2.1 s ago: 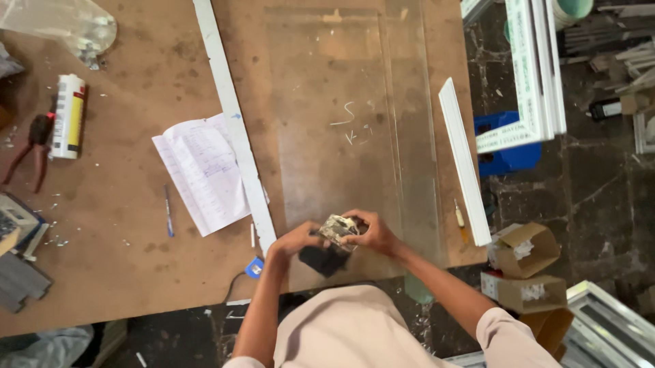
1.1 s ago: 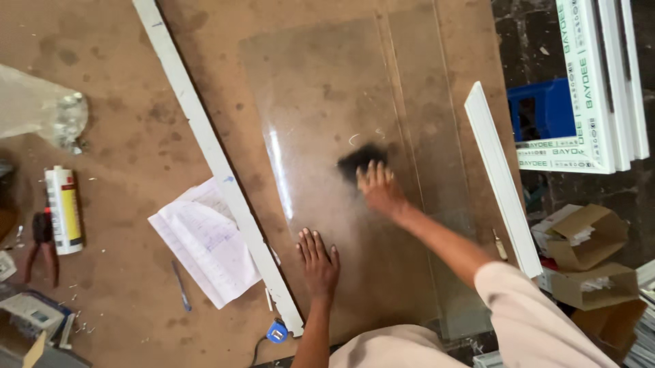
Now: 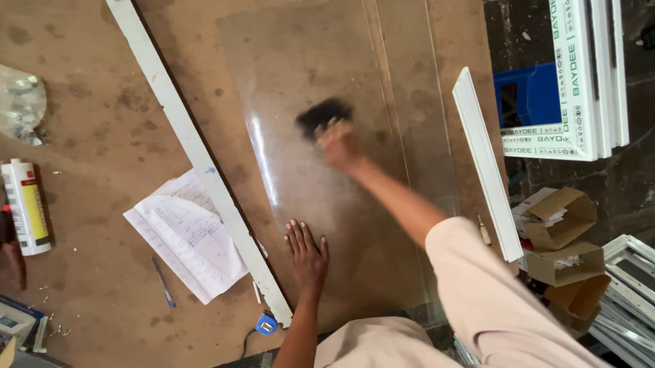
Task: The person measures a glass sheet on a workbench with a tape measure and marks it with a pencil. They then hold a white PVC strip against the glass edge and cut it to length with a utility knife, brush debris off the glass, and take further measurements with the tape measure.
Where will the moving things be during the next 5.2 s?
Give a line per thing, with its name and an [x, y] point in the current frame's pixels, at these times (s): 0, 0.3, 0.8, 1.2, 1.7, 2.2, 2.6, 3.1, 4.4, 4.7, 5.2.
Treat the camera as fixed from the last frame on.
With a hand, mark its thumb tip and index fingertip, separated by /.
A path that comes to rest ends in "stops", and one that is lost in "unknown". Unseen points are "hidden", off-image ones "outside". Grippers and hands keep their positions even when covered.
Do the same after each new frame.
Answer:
wide black-bristled paintbrush: [325, 123] [359, 144] [357, 157] [357, 153] [267, 279] [144, 309] stops
long chipped white straightedge: [201, 160] [201, 160] [201, 160] [201, 160] [201, 160] [201, 160] [201, 160] [201, 160] [223, 209] [213, 194] [164, 202]
white marking pencil: [257, 292] [257, 292] [257, 292] [257, 292] [257, 292] [257, 292] [257, 292] [263, 290] hidden hidden [284, 283]
left hand: [322, 237]/[301, 223] [323, 239]/[302, 224] [321, 236]/[301, 222] [323, 233]/[302, 218] outside/[230, 365] outside [259, 293]/[252, 290] [265, 288]/[261, 289] [263, 263]/[266, 246] [268, 284]/[270, 263] [289, 274]/[278, 260]
right hand: [328, 151]/[321, 131] [354, 168]/[346, 144] [353, 172]/[345, 156] [348, 167]/[346, 154] [282, 278]/[276, 270] [238, 333]/[240, 328] [359, 305]/[358, 297] [320, 322]/[322, 295] [250, 304]/[258, 278] [233, 278]/[248, 247] [170, 277]/[191, 245]

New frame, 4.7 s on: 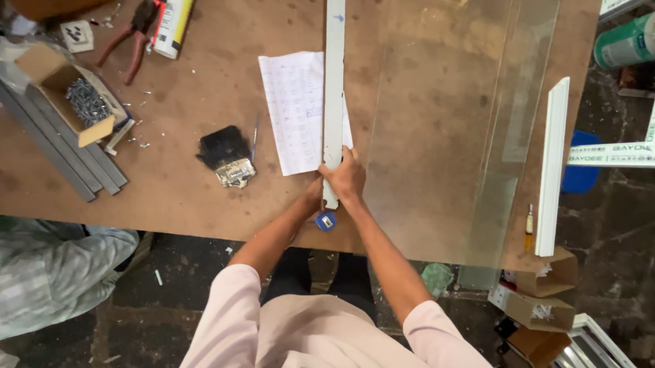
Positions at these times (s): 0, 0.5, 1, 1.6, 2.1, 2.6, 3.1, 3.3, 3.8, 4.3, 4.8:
blue and white tape measure: [325, 221] [325, 221] [329, 225] [333, 230] [366, 250] [382, 247] [503, 175] [513, 166] [502, 160] [502, 165] [441, 263]
long chipped white straightedge: [334, 82] [303, 61] [293, 92] stops
white marking pencil: hidden [362, 187] [335, 208] [316, 232] [343, 237] [351, 231] [363, 138] [364, 138] [359, 138] [361, 138] [413, 233]
left hand: [347, 181]/[353, 166] [364, 183]/[362, 166] [339, 207]/[334, 200] [328, 236]/[321, 233] [352, 244]/[345, 241] [362, 235]/[357, 242] [367, 131]/[358, 130] [373, 132]/[358, 134] [372, 132]/[359, 136] [374, 131]/[359, 135] [421, 225]/[412, 223]
right hand: [320, 163]/[343, 141] [278, 129]/[307, 110] [335, 190]/[341, 178] [329, 239]/[338, 211] [359, 254]/[357, 243] [376, 248]/[381, 241] [484, 167]/[492, 165] [494, 159]/[503, 156] [486, 155]/[499, 155] [484, 161]/[489, 157] [429, 253]/[427, 254]

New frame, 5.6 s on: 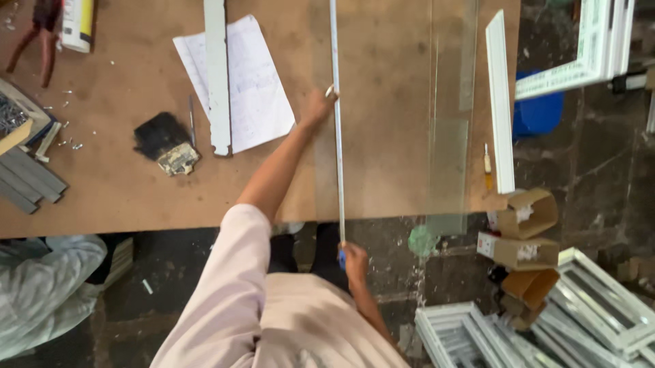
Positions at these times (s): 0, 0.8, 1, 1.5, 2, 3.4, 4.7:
blue and white tape measure: [343, 257] [332, 212] [334, 211] [345, 239] [345, 239] [289, 212] [252, 188]
white marking pencil: [330, 91] [270, 217] [272, 213] [264, 227] [270, 226] [259, 230] [359, 178]
left hand: [344, 90]/[333, 103] [280, 213]/[277, 218] [282, 209]/[279, 216] [275, 223]/[272, 233] [280, 223]/[277, 232] [264, 228]/[260, 222] [291, 165]/[278, 147]
right hand: [341, 237]/[337, 241] [332, 197]/[332, 201] [335, 197]/[334, 201] [346, 223]/[344, 224] [346, 226]/[344, 230] [288, 196]/[288, 194] [352, 173]/[349, 169]

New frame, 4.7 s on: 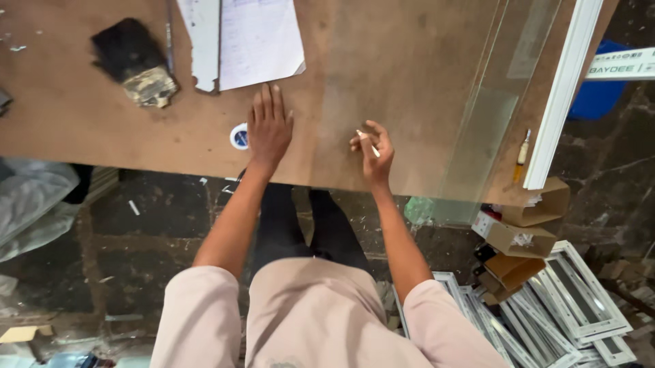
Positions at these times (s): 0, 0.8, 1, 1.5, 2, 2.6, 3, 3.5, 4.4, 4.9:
white marking pencil: [369, 144] [355, 146] [357, 151] [355, 148] [382, 134] [390, 134] [381, 146] [374, 142] [365, 119] [372, 106]
right hand: [362, 137]/[360, 131] [347, 145]/[350, 143] [348, 146]/[350, 144] [351, 144]/[353, 142] [374, 130]/[376, 128] [380, 131]/[382, 127] [375, 138]/[377, 136] [366, 137]/[368, 133] [355, 115]/[358, 113] [363, 106]/[366, 104]

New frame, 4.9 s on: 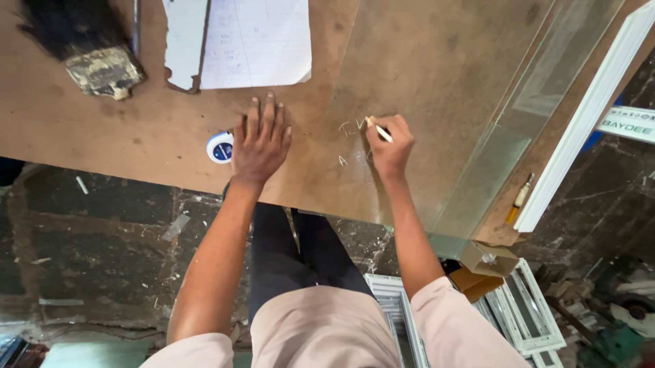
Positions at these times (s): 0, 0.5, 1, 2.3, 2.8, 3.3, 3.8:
white marking pencil: [381, 131] [314, 118] [265, 118] stops
large rectangular glass sheet: [425, 110] [425, 110] [425, 110] [437, 145] [366, 230] [349, 261] [353, 259]
left hand: [286, 127]/[277, 104] [280, 125]/[272, 97] [265, 118]/[271, 90] [311, 208]/[327, 190] [276, 303]/[291, 291] [254, 360]/[275, 348] [388, 111]/[396, 69]
right hand: [368, 126]/[372, 125] [312, 135]/[321, 115] [369, 215]/[359, 215] [363, 217]/[354, 214] [338, 288]/[331, 276] [327, 334]/[322, 331] [321, 325]/[314, 322]

